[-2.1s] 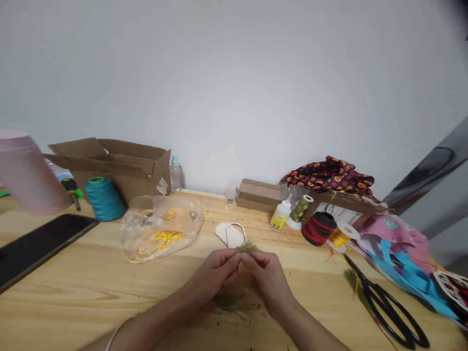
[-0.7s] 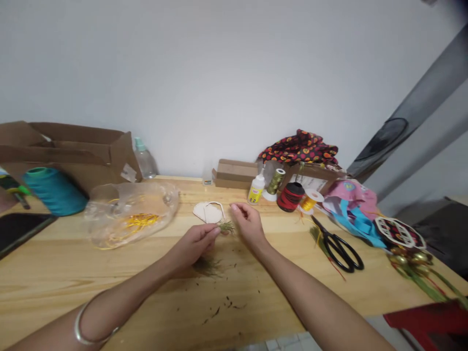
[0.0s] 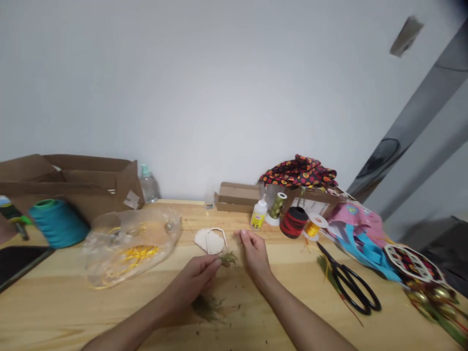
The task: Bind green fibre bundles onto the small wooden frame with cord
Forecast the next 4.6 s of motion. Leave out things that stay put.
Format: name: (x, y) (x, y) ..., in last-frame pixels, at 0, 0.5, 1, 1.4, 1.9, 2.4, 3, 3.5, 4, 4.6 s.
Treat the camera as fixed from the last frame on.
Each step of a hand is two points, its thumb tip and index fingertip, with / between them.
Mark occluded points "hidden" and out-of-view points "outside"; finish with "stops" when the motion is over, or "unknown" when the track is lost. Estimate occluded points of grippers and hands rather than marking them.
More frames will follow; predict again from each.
green fibre bundle: (218, 277) (215, 275) (213, 278) (211, 276) (212, 272) (203, 266) (211, 265) (218, 264) (215, 290) (209, 282)
left hand: (224, 260)/(222, 278) (221, 260)/(222, 275) (222, 260)/(222, 278) (222, 260)/(220, 279) (218, 253)/(224, 264) (208, 243)/(199, 269) (217, 261)/(223, 240) (217, 253)/(221, 242) unknown
right hand: (243, 229)/(234, 234) (229, 243)/(224, 244) (233, 243)/(232, 251) (223, 251)/(224, 259) (235, 239)/(233, 251) (208, 269)/(197, 276) (221, 257)/(211, 258) (223, 250)/(223, 263) (213, 274)/(221, 284) (215, 251)/(223, 270)

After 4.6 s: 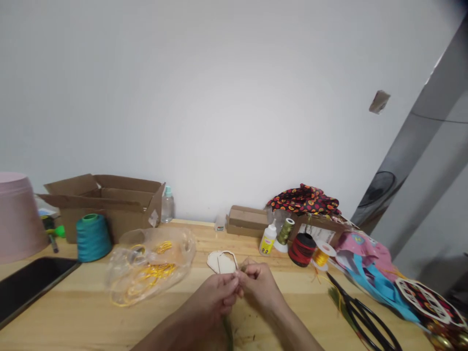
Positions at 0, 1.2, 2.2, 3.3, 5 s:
green fibre bundle: (230, 302) (226, 302) (220, 302) (218, 301) (211, 294)
left hand: (241, 276)/(242, 290) (237, 273)/(239, 286) (230, 265)/(233, 273) (230, 266)/(232, 275) (225, 261)/(232, 264)
right hand: (234, 271)/(241, 291) (248, 257)/(243, 261) (239, 272)/(236, 278) (240, 255)/(231, 264) (219, 267)/(215, 271)

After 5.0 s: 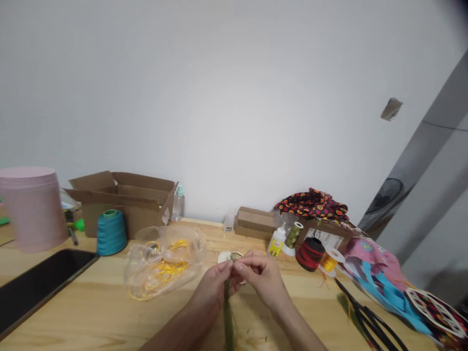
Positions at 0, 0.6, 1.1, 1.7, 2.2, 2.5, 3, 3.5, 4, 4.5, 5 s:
green fibre bundle: (227, 293) (233, 296) (232, 292) (232, 299) (235, 305) (235, 307) (226, 302) (221, 288) (226, 296) (229, 300) (230, 305)
left hand: (239, 262)/(245, 265) (243, 267)/(243, 283) (242, 265)/(238, 282) (246, 270)/(238, 291) (248, 277)/(250, 291) (250, 283)/(251, 299) (242, 268)/(242, 281) (231, 255)/(235, 268) (238, 261)/(238, 281) (242, 267)/(237, 285) (242, 272)/(236, 291)
right hand: (236, 267)/(232, 271) (242, 262)/(239, 265) (242, 263)/(238, 278) (242, 263)/(240, 279) (255, 251)/(244, 270) (250, 257)/(243, 269) (290, 243)/(287, 242) (229, 283)/(222, 288) (237, 263)/(233, 262) (248, 264)/(243, 257) (244, 265)/(240, 268)

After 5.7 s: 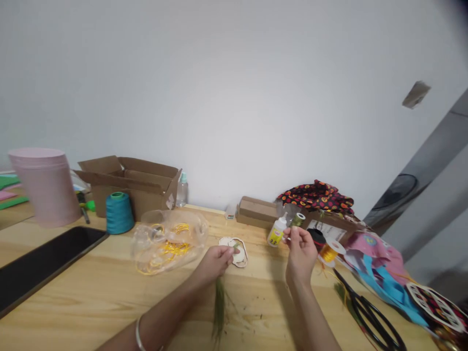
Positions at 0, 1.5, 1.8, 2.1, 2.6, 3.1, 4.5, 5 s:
green fibre bundle: (220, 283) (223, 284) (221, 282) (223, 283) (229, 277) (230, 272) (233, 275) (232, 277)
left hand: (238, 247)/(239, 257) (235, 247)/(235, 253) (233, 245)/(233, 255) (237, 247)/(237, 257) (239, 248)/(239, 256) (239, 250)/(233, 270) (246, 256)/(246, 269) (242, 255)/(244, 269)
right hand: (292, 229)/(289, 230) (245, 245)/(241, 248) (232, 267)/(230, 270) (237, 246)/(234, 246) (253, 241)/(244, 241) (240, 253)/(235, 261) (248, 248)/(242, 263) (246, 251)/(244, 265)

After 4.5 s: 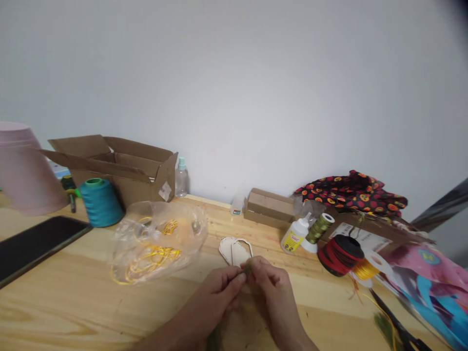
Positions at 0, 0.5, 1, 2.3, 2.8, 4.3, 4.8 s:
green fibre bundle: (230, 299) (230, 302) (229, 299) (228, 300) (227, 304) (225, 313) (226, 306)
left hand: (250, 273)/(250, 290) (246, 270)/(247, 288) (245, 269)/(249, 285) (245, 271)/(239, 292) (249, 274)/(243, 294) (246, 278)/(256, 295) (245, 273)/(239, 296)
right hand: (254, 261)/(245, 281) (251, 266)/(247, 284) (262, 255)/(250, 266) (258, 262)/(242, 274) (256, 267)/(250, 259) (250, 275)/(244, 279) (257, 261)/(251, 268)

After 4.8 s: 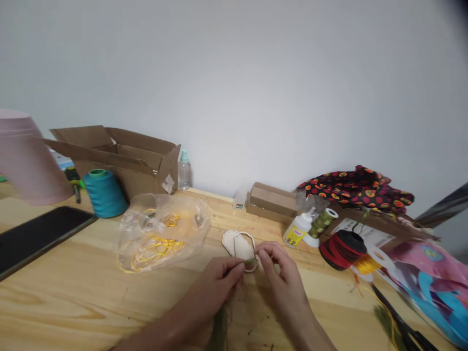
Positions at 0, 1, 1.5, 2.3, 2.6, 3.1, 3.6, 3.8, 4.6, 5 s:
green fibre bundle: (230, 295) (233, 289) (232, 292) (235, 298) (236, 300) (230, 273) (234, 244) (242, 242) (236, 257) (239, 257)
left hand: (248, 264)/(241, 286) (252, 262)/(240, 285) (251, 265)/(253, 278) (255, 275)/(258, 292) (256, 278)/(260, 295) (243, 257)/(245, 272) (247, 227)/(250, 246) (260, 224)/(260, 244) (245, 233)/(247, 254) (247, 235)/(246, 261)
right hand: (260, 253)/(254, 260) (251, 261)/(241, 261) (270, 245)/(250, 255) (259, 253)/(252, 264) (263, 250)/(258, 261) (323, 230)/(317, 246) (255, 248)/(243, 263) (257, 227)/(248, 237) (257, 236)/(247, 238) (256, 242)/(250, 241)

